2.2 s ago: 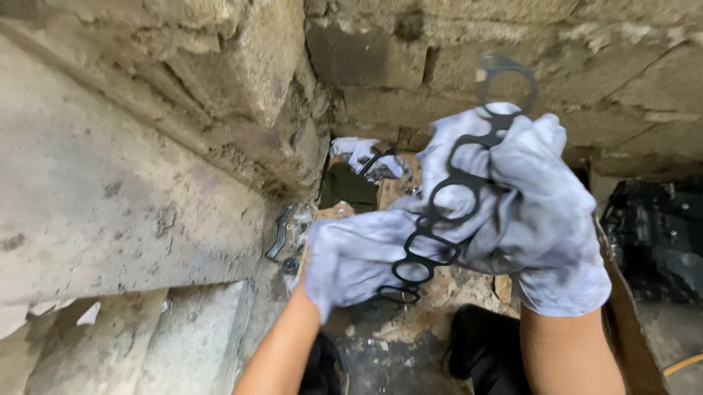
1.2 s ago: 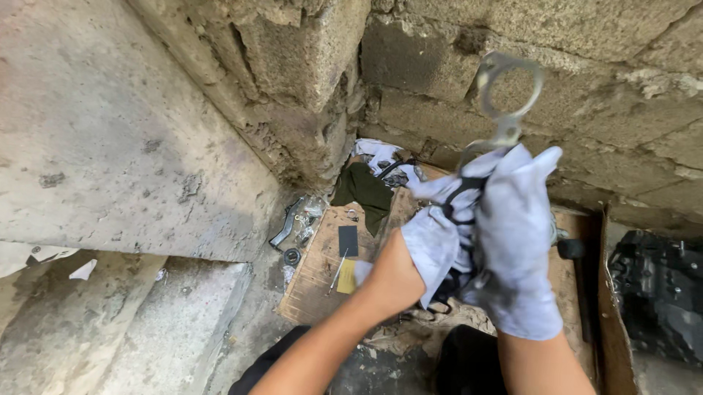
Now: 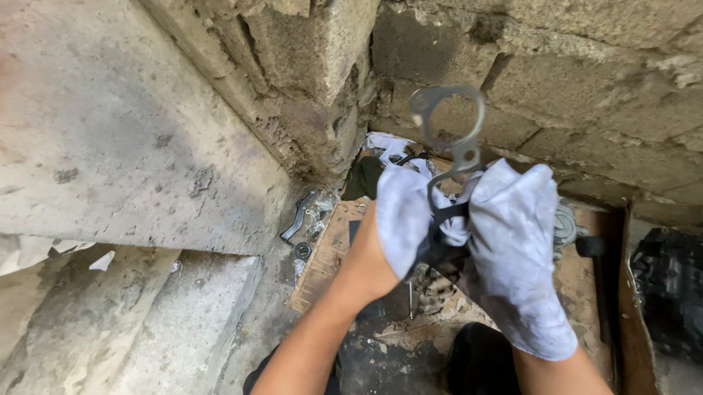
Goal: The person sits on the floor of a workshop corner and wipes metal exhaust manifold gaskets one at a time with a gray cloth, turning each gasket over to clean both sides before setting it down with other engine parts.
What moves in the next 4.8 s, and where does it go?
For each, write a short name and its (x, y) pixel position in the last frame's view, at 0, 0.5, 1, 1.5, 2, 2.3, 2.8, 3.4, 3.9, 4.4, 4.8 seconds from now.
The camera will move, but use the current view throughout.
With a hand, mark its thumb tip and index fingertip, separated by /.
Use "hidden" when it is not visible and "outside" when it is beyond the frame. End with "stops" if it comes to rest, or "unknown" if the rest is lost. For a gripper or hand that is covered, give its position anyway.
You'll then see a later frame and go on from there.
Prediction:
long dark metal manifold gasket: (443, 236) (448, 239) (445, 236) (456, 206) (435, 254) (451, 208) (453, 255) (448, 275) (456, 267) (449, 284) (463, 278)
stained gray cloth: (494, 236) (487, 249) (486, 245) (485, 251) (478, 247) (488, 245) (495, 243) (499, 251) (493, 255) (497, 254) (500, 258)
left hand: (419, 199)/(423, 185) (433, 213)/(434, 221) (433, 211)/(433, 215) (449, 208)/(446, 232) (423, 195)/(433, 218) (445, 221)/(452, 231) (441, 218)/(451, 224) (428, 200)/(441, 228) (449, 219)/(452, 230) (426, 212)/(446, 236) (455, 232)/(448, 251)
right hand: (458, 245)/(471, 196) (472, 227)/(462, 209) (468, 214)/(470, 196) (462, 227)/(443, 197) (437, 212)/(423, 178) (458, 197)/(455, 194) (450, 205)/(462, 177) (456, 231)/(470, 188) (472, 207)/(476, 193) (431, 253)/(436, 207) (462, 237)/(462, 219)

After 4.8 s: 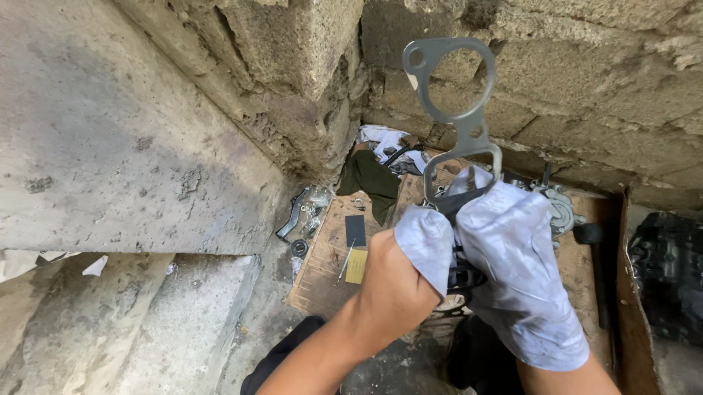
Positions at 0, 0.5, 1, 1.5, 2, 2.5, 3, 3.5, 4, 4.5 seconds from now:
long dark metal manifold gasket: (459, 274) (461, 271) (457, 282) (460, 288) (453, 287) (456, 259) (454, 198) (451, 237) (461, 227) (464, 207)
stained gray cloth: (497, 252) (514, 253) (506, 261) (510, 264) (509, 260) (490, 248) (492, 251) (502, 239) (519, 241) (509, 245)
left hand: (448, 228)/(442, 247) (442, 234)/(441, 248) (444, 243)/(443, 252) (446, 246)/(445, 260) (438, 235)/(444, 251) (445, 225)/(446, 230) (453, 231)/(454, 229) (442, 212)/(448, 215) (444, 217)/(457, 211) (445, 231)/(444, 242)
right hand: (457, 231)/(456, 213) (487, 217)/(485, 187) (474, 207)/(482, 189) (487, 213)/(508, 187) (480, 208)/(477, 205) (471, 194)/(459, 201) (465, 196)/(468, 188) (486, 188)/(483, 181) (511, 181)/(501, 177) (506, 191)/(494, 190)

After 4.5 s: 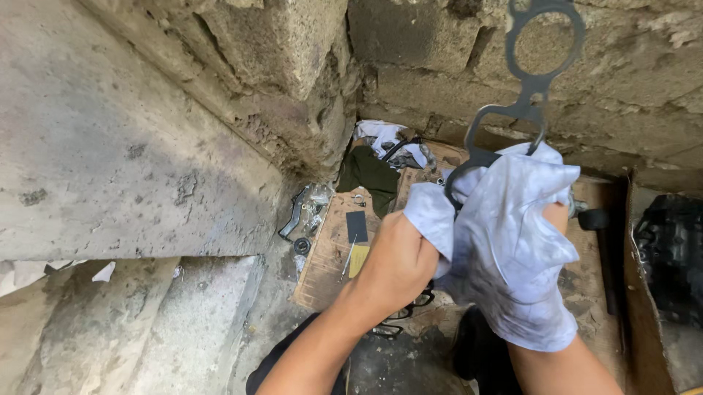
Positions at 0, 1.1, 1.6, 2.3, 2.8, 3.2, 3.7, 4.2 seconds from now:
long dark metal manifold gasket: (454, 200) (444, 244) (410, 252) (419, 224) (480, 237) outside outside hidden
stained gray cloth: (500, 236) (488, 234) (478, 219) (473, 206) (400, 191) (364, 191) (408, 243) (387, 289)
left hand: (437, 225)/(436, 235) (432, 224)/(437, 231) (393, 194)/(411, 216) (398, 188)/(409, 190) (411, 206)/(415, 179) (343, 159)/(376, 138) (277, 150)/(387, 127) outside/(213, 81)
right hand: (494, 181)/(482, 181) (482, 192)/(475, 193) (467, 185)/(466, 158) (484, 230)/(471, 187) (498, 164)/(484, 178) (582, 370)/(566, 368) outside/(588, 368) (531, 296)/(505, 250)

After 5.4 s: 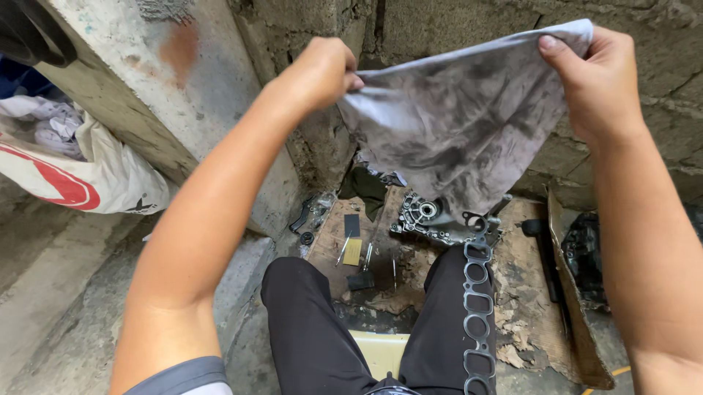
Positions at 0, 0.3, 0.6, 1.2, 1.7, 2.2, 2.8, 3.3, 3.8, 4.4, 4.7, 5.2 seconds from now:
long dark metal manifold gasket: (478, 307) (478, 307) (478, 307) (438, 202) (386, 133) (385, 134) (374, 132) (375, 133) (386, 145) (398, 145) (388, 128) (370, 138)
stained gray cloth: (456, 115) (417, 96) (405, 318) (395, 229) (388, 178) (403, 185) (376, 196) (371, 190) (377, 198) (387, 200) (389, 180) (368, 195)
left hand: (376, 85)/(368, 73) (348, 99)/(339, 94) (414, 275)/(418, 272) (418, 218)/(428, 212) (400, 165)/(406, 160) (403, 187)/(407, 183) (387, 187)/(387, 182) (387, 189)/(385, 185) (401, 193)/(396, 187) (396, 197)/(388, 186) (400, 175)/(397, 179) (369, 199)/(368, 182)
right hand: (542, 46)/(543, 47) outside (495, 231)/(494, 237) (450, 202)/(458, 206) (428, 195)/(410, 192) (463, 171)/(446, 156) (398, 199)/(390, 192) (401, 168)/(394, 163) (414, 162)/(402, 164) (435, 149)/(422, 156) (442, 140)/(414, 140) (402, 159)/(393, 156)

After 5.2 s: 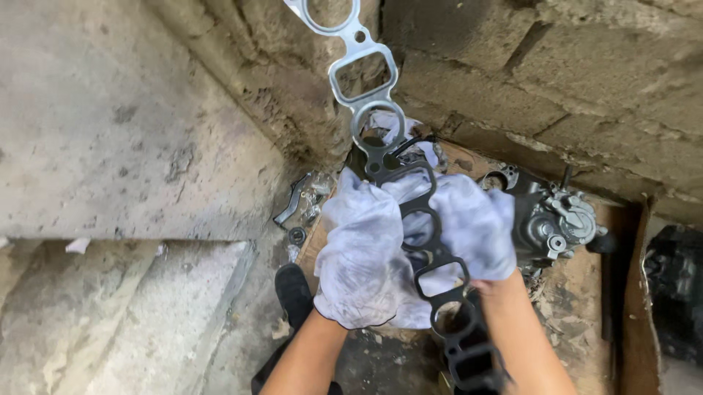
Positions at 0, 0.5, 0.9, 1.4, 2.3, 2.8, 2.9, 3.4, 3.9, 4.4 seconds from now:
long dark metal manifold gasket: (418, 225) (440, 207) (410, 184) (433, 191) (433, 222) (436, 217) (422, 215) (493, 257) (626, 335) (589, 293)
stained gray cloth: (390, 241) (415, 250) (395, 239) (402, 243) (411, 264) (413, 270) (407, 270) (536, 315) (496, 377) (483, 369)
left hand: (390, 239)/(390, 210) (434, 258)/(435, 229) (413, 246)/(414, 221) (411, 250)/(414, 226) (422, 248)/(422, 224) (408, 242)/(409, 219) (391, 245)/(391, 223) (617, 273)/(623, 241) (539, 394)/(557, 371) (538, 369)/(533, 355)
right hand: (461, 189)/(442, 173) (455, 212)/(454, 184) (410, 255)/(429, 196) (449, 233)/(443, 215) (450, 264)/(453, 263) (460, 273)/(453, 245) (447, 290)/(440, 265) (508, 364)/(504, 342) (699, 392)/(666, 341) outside/(689, 277)

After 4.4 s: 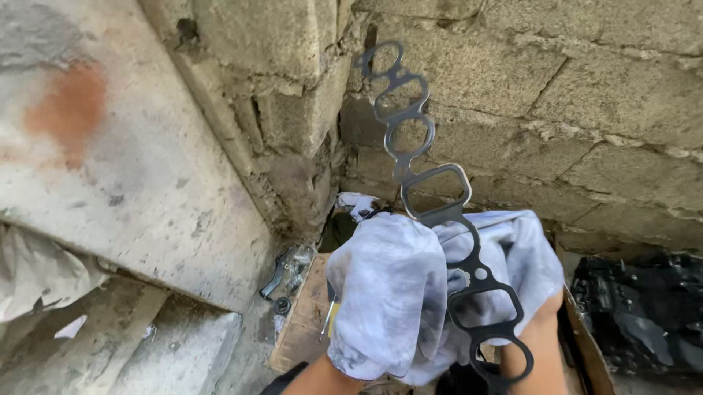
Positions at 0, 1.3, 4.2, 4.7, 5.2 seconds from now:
long dark metal manifold gasket: (453, 233) (448, 259) hidden hidden hidden
stained gray cloth: (417, 291) (400, 305) hidden hidden hidden
left hand: (436, 271)/(434, 266) (388, 293)/(412, 280) unknown
right hand: (511, 232)/(495, 222) (466, 308)/(476, 280) unknown

